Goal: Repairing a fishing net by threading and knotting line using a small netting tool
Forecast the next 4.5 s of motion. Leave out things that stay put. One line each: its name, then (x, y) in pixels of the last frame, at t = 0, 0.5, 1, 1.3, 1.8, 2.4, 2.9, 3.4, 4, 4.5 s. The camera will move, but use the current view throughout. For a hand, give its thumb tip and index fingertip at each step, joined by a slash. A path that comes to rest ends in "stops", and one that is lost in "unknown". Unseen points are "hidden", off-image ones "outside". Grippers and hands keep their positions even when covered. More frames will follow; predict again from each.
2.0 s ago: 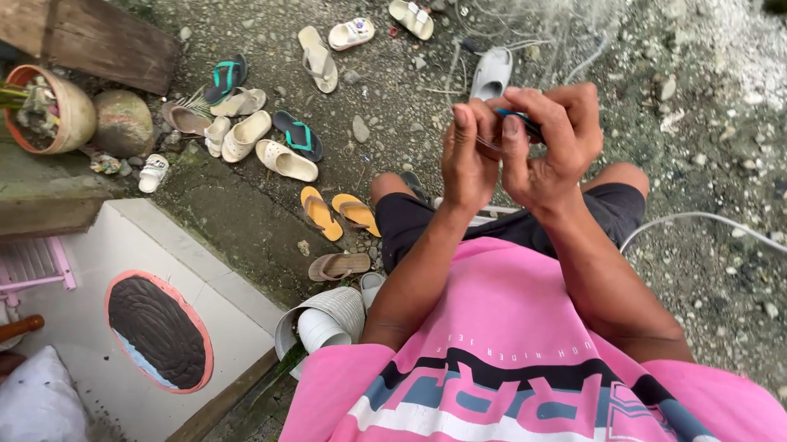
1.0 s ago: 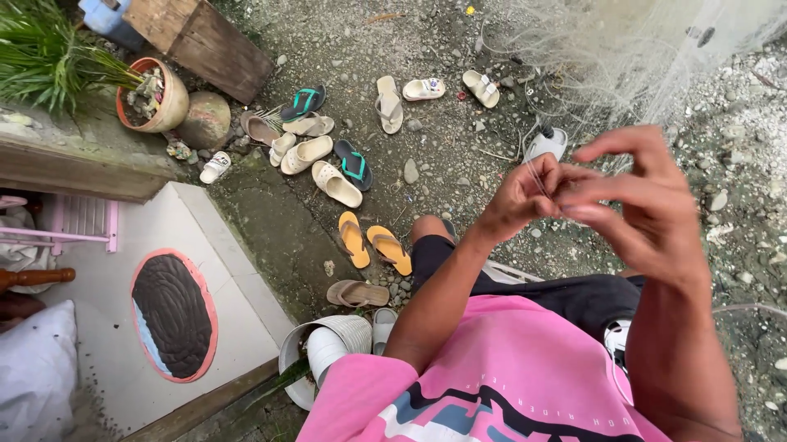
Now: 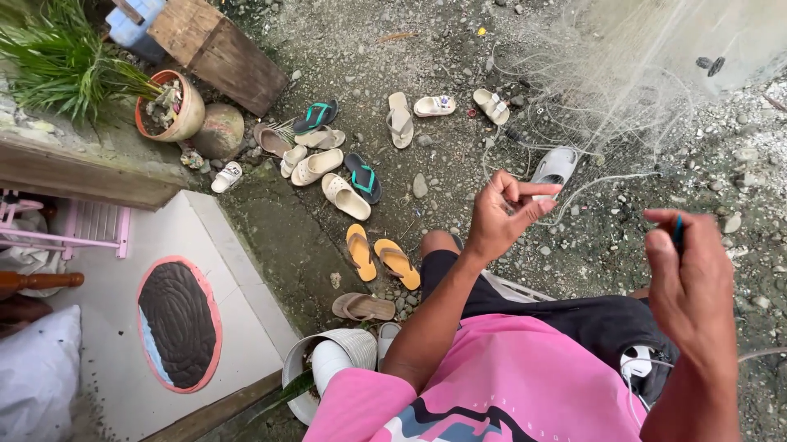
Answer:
blue netting needle: (679, 231) (568, 208) (487, 192) (502, 207) (505, 213) (506, 215) (507, 218) (511, 214) (513, 220) (504, 223)
translucent fishing net with edge line: (547, 199) (577, 196) (533, 200) (551, 215) (545, 215) (553, 219) (550, 221) (559, 226) (557, 228) (549, 229)
left hand: (552, 208)/(518, 201) (574, 221)/(586, 191) (501, 173)/(521, 169) (511, 178)/(533, 186) (516, 188)/(529, 206) (517, 191)/(527, 204) (512, 193)/(526, 206) (521, 190)/(531, 206) (530, 200)/(535, 217) (517, 201)/(524, 214)
right hand: (658, 232)/(649, 221) (539, 222)/(539, 212) (539, 311)/(551, 300) (531, 314)/(541, 306) (530, 311)/(543, 306) (543, 315)/(555, 301) (519, 300)/(515, 308) (575, 242)/(578, 235) (584, 218)/(582, 209) (572, 226)/(576, 223)

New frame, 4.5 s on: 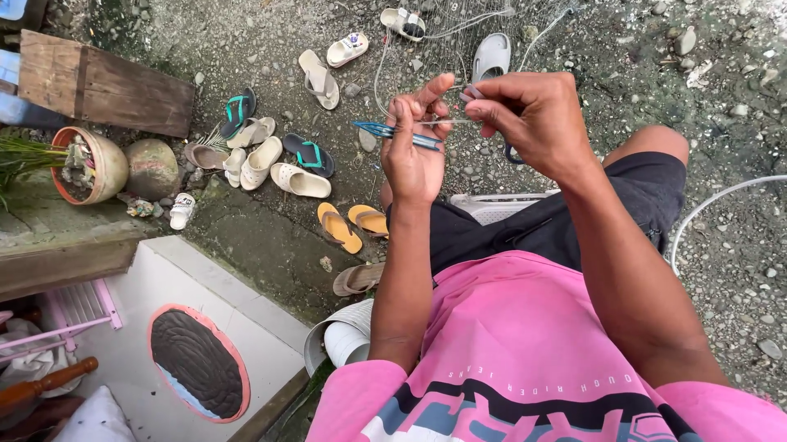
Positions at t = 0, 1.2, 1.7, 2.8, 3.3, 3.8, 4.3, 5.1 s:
blue netting needle: (398, 135) (376, 120) (399, 117) (498, 107) (582, 133) (584, 141) (598, 138) (601, 69)
translucent fishing net with edge line: (445, 122) (426, 98) (445, 97) (443, 114) (477, 126) (486, 133) (535, 141) (470, 103)
left hand: (401, 104)/(416, 116) (380, 90)/(395, 97) (410, 85)/(428, 85) (390, 105)/(382, 86) (382, 124)/(384, 113) (395, 133)/(397, 122) (507, 64)/(532, 51) (293, 134)/(306, 116)
right hand: (464, 106)/(468, 101) (497, 211)/(495, 210) (451, 173)/(485, 176) (519, 64)/(475, 74) (574, 109)/(565, 102) (600, 105)/(589, 96) (586, 111)/(570, 104) (633, 16)/(628, 20)

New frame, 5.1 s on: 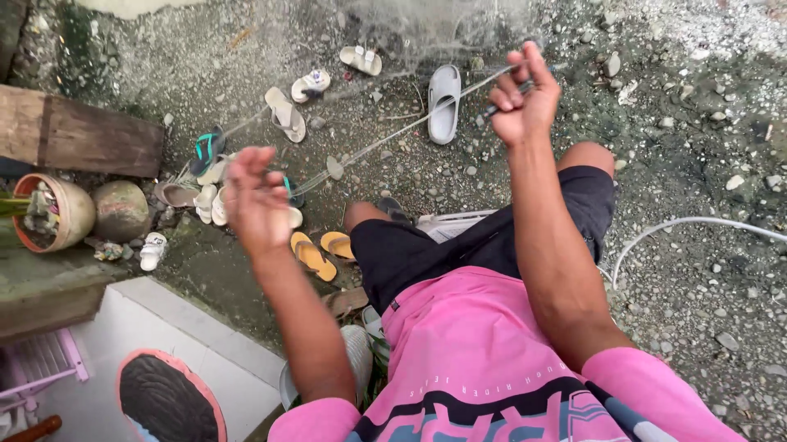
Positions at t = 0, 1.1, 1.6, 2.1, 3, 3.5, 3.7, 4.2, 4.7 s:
blue netting needle: (513, 96) hidden hidden hidden hidden hidden hidden hidden (450, 214)
translucent fishing net with edge line: (400, 131) (354, 154) (378, 144) (374, 145) (370, 133) (362, 146) (361, 153) (377, 161) (368, 167)
left hand: (237, 168)/(250, 151) (314, 137)/(326, 116) (332, 127)/(346, 107) (333, 127)/(348, 109) (331, 117)/(345, 93) (325, 131)/(335, 103) (330, 141)/(336, 117) (354, 154)/(352, 145) (339, 165)/(337, 161)
right hand: (531, 51)/(528, 55) (432, 186)/(414, 154) (494, 217)/(488, 175) (609, 235)/(609, 189) (682, 313)/(688, 247) (655, 376)/(659, 286) (665, 394)/(670, 302) (447, 238)/(459, 215) (450, 220)/(451, 209)

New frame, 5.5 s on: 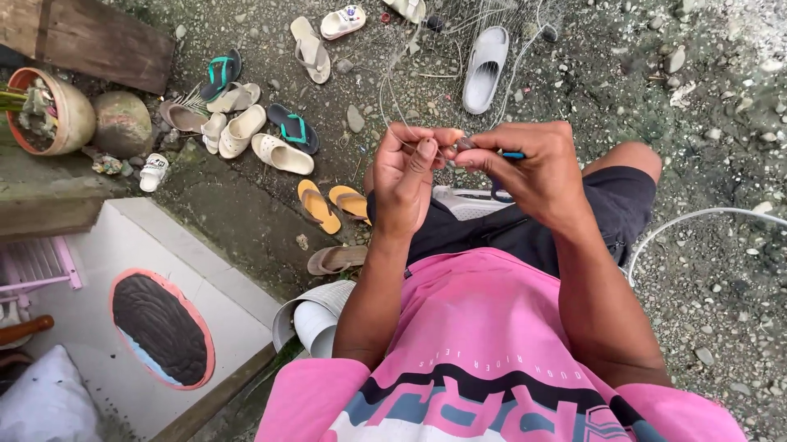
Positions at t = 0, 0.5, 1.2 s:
blue netting needle: (510, 155) (530, 144) hidden
translucent fishing net with edge line: (448, 147) (434, 132) (395, 116)
left hand: (430, 142)/(428, 136) (401, 127)/(400, 120) (369, 113)/(357, 107)
right hand: (460, 154)/(460, 155) (488, 124)/(476, 122) (457, 196)/(461, 180)

